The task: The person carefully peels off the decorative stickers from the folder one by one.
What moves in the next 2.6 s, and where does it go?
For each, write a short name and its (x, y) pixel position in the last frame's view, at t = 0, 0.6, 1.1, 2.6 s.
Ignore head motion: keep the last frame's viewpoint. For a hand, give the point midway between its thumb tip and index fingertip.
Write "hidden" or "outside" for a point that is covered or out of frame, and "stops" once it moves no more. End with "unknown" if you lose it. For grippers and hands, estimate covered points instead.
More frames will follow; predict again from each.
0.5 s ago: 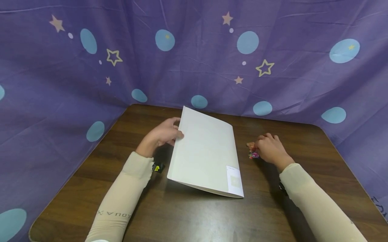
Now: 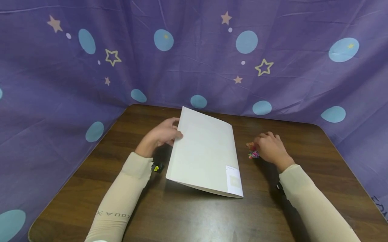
left hand: (177, 127) (174, 129) (174, 138) (175, 151)
right hand: (251, 145) (237, 142) (222, 149) (218, 158)

